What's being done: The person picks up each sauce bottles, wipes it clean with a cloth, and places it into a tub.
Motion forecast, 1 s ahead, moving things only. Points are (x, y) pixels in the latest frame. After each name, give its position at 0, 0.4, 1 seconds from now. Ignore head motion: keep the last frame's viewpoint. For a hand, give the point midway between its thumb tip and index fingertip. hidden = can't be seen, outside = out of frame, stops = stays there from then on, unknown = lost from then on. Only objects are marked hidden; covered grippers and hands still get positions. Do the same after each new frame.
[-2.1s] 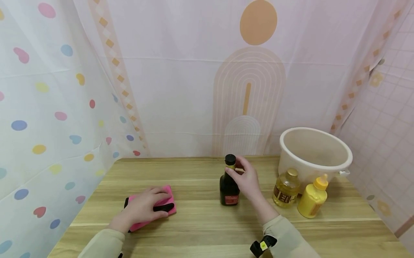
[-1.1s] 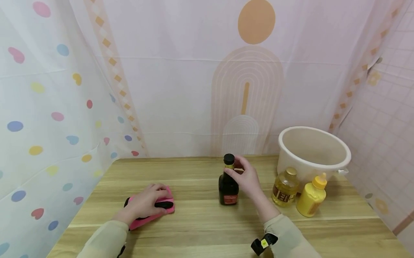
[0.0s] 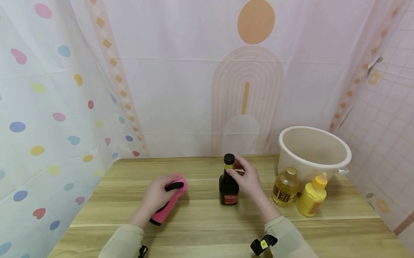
pink cloth with black trim: (169, 200) (186, 193) (207, 182)
left hand: (172, 183) (183, 172) (200, 161)

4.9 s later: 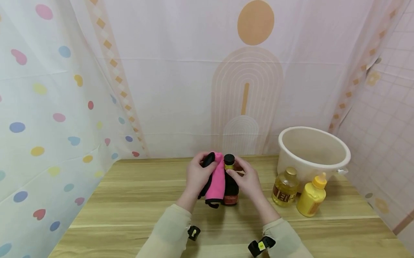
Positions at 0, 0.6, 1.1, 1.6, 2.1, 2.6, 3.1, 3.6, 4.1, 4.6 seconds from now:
pink cloth with black trim: (215, 179) (219, 182) (215, 191) (212, 198) (212, 201) (209, 201) (199, 197) (195, 196) (195, 195) (193, 192)
left hand: (207, 158) (212, 166) (210, 175) (206, 184) (206, 188) (204, 189) (193, 183) (187, 183) (187, 182) (186, 179)

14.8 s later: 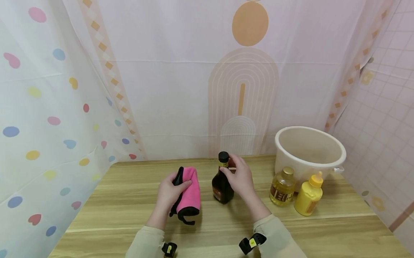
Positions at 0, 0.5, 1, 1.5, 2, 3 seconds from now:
pink cloth with black trim: (188, 192) (190, 191) (195, 183) (211, 174) (214, 179) (208, 191)
left hand: (180, 179) (182, 178) (188, 169) (202, 159) (204, 164) (200, 178)

